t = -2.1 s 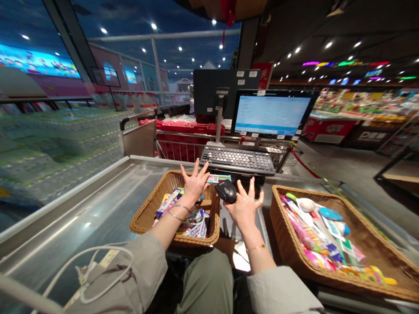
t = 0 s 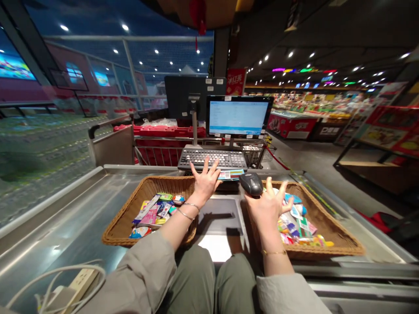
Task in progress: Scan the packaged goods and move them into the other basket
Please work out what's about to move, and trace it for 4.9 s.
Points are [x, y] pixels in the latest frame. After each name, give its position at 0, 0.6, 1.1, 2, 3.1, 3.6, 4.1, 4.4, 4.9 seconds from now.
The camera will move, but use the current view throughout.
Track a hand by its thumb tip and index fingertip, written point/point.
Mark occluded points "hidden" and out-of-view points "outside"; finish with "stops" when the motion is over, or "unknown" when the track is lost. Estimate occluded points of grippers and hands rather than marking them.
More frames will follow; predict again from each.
black barcode scanner: [251, 184] [301, 191] [331, 204] [304, 197] [215, 188] stops
teal toothbrush pack: [230, 174] [262, 183] [289, 198] hidden [304, 218] stops
white and purple toothbrush pack: hidden hidden hidden hidden hidden hidden [179, 198] [178, 203] [173, 206]
left hand: [221, 181]/[222, 172] [252, 185]/[255, 178] [279, 193]/[284, 190] [259, 195]/[260, 179] [179, 203]/[183, 193] [182, 223]/[185, 216] [183, 200]/[186, 195] [177, 199]/[178, 195] [164, 206]/[165, 200]
right hand: [248, 189]/[253, 191] [294, 194]/[316, 192] [320, 205]/[344, 205] [295, 199]/[313, 198] [212, 194]/[217, 193] [212, 197]/[218, 194] stops

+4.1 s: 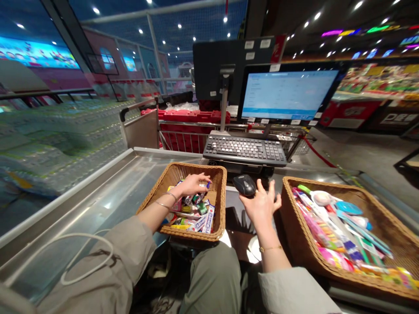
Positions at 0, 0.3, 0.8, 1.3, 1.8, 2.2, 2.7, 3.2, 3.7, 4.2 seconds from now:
black barcode scanner: [245, 185] [244, 185] [245, 185] [242, 185] [243, 184] [245, 184] [247, 185] [244, 185] [254, 183] [293, 187]
white and purple toothbrush pack: [204, 188] [203, 193] [197, 194] [201, 188] [211, 170] [231, 168] [245, 172] [244, 173] [252, 171] [299, 177]
left hand: [208, 191]/[211, 185] [202, 188]/[202, 183] [188, 193]/[189, 187] [187, 180]/[191, 182] [196, 170]/[199, 167] [214, 170]/[215, 165] [227, 173]/[228, 169] [227, 174]/[228, 170] [230, 173]/[232, 168] [258, 175]/[260, 170]
right hand: [242, 192]/[248, 190] [241, 192]/[247, 190] [242, 192]/[248, 192] [241, 193]/[244, 193] [242, 192]/[246, 188] [244, 192]/[249, 189] [246, 192]/[250, 190] [243, 193]/[246, 191] [254, 193]/[258, 187] [290, 196]/[296, 195]

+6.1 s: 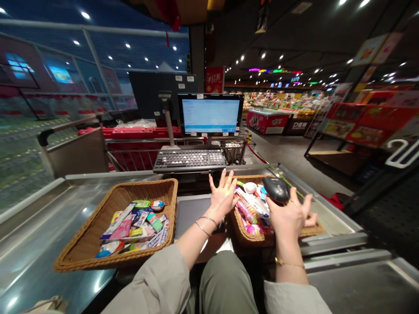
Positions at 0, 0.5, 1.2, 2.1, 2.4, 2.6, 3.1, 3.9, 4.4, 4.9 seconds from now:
black barcode scanner: [276, 190] [250, 185] [202, 185] [196, 192] stops
yellow toothbrush pack: hidden hidden hidden hidden hidden hidden [151, 211] [152, 226] [155, 225] [156, 224]
left hand: [240, 197]/[237, 179] [218, 198]/[214, 180] [167, 202]/[167, 187] [144, 224]/[145, 221] [138, 238]/[138, 235] [143, 227]/[142, 227] [153, 211]/[148, 214] [144, 220]/[140, 222] [148, 236]/[146, 228] [148, 226]/[148, 223]
right hand: [268, 194]/[289, 188] [243, 189]/[258, 181] [199, 192]/[207, 184] [193, 199]/[198, 194] [193, 200]/[200, 194] stops

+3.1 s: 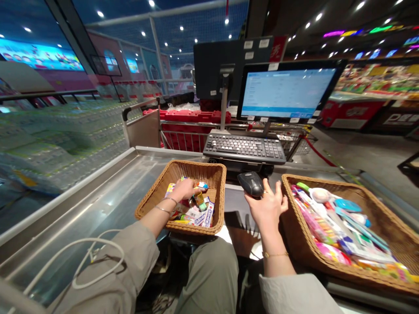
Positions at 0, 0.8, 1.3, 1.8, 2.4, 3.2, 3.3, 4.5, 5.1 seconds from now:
black barcode scanner: [251, 184] [250, 184] [251, 185] [251, 185] [247, 185] [243, 186] [242, 186] [240, 187] [250, 188]
yellow toothbrush pack: [198, 189] [197, 202] [200, 202] [201, 201] [209, 171] [230, 169] [229, 169] [228, 169] [232, 169]
left hand: [200, 189]/[195, 190] [191, 195]/[187, 195] [194, 210]/[192, 203] [194, 201]/[195, 198] [200, 175]/[200, 176] [221, 175]/[220, 174] [221, 175]/[220, 174] [219, 175]/[220, 174] [224, 174]/[223, 174]
right hand: [248, 191]/[253, 186] [247, 191]/[254, 187] [248, 191]/[254, 187] [247, 192]/[253, 187] [244, 191]/[248, 192] [242, 194]/[245, 193] [242, 194]/[245, 193] [241, 196]/[242, 192] [249, 197]/[252, 194]

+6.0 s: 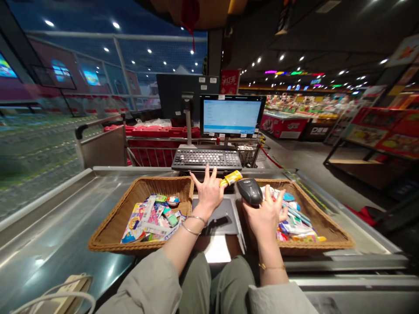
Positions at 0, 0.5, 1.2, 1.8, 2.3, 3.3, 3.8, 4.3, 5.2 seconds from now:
black barcode scanner: [250, 192] [290, 196] [317, 204] [283, 194] [251, 188] [222, 190] stops
yellow toothbrush pack: [231, 179] [255, 187] [278, 210] [319, 235] stops
white and purple toothbrush pack: hidden hidden hidden hidden hidden hidden hidden [165, 224] [163, 203]
left hand: [224, 184]/[223, 184] [250, 191]/[248, 190] [276, 203]/[271, 190] [243, 199]/[238, 185] [206, 195]/[205, 184] [158, 229]/[167, 220] [157, 229]/[160, 229] [158, 221]/[162, 221] [159, 231]/[164, 228]
right hand: [245, 199]/[251, 196] [282, 200]/[305, 196] [304, 206]/[331, 206] [273, 198]/[295, 193] [244, 192]/[259, 186] [217, 194]/[226, 189] [219, 196]/[227, 192] stops

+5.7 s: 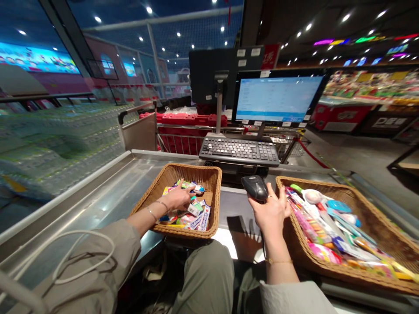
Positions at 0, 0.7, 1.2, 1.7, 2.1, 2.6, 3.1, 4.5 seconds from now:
black barcode scanner: [255, 188] [248, 188] [240, 188] [237, 189] [237, 189] [237, 190] [243, 190] [388, 215]
white and purple toothbrush pack: [189, 187] [204, 179] [219, 173] [226, 173] [227, 173] [228, 172] [231, 171] [315, 195]
left hand: [185, 208]/[186, 209] [196, 183]/[196, 182] [211, 178]/[211, 177] [218, 178]/[218, 177] [220, 178]/[219, 176] [221, 178]/[221, 176] [224, 176]/[223, 175] [303, 193]/[299, 193]
right hand: [251, 194]/[257, 191] [246, 194]/[254, 186] [239, 195]/[242, 195] [237, 197]/[239, 196] [237, 198]/[239, 196] [238, 198]/[240, 193] [243, 198]/[246, 195] [368, 216]/[416, 219]

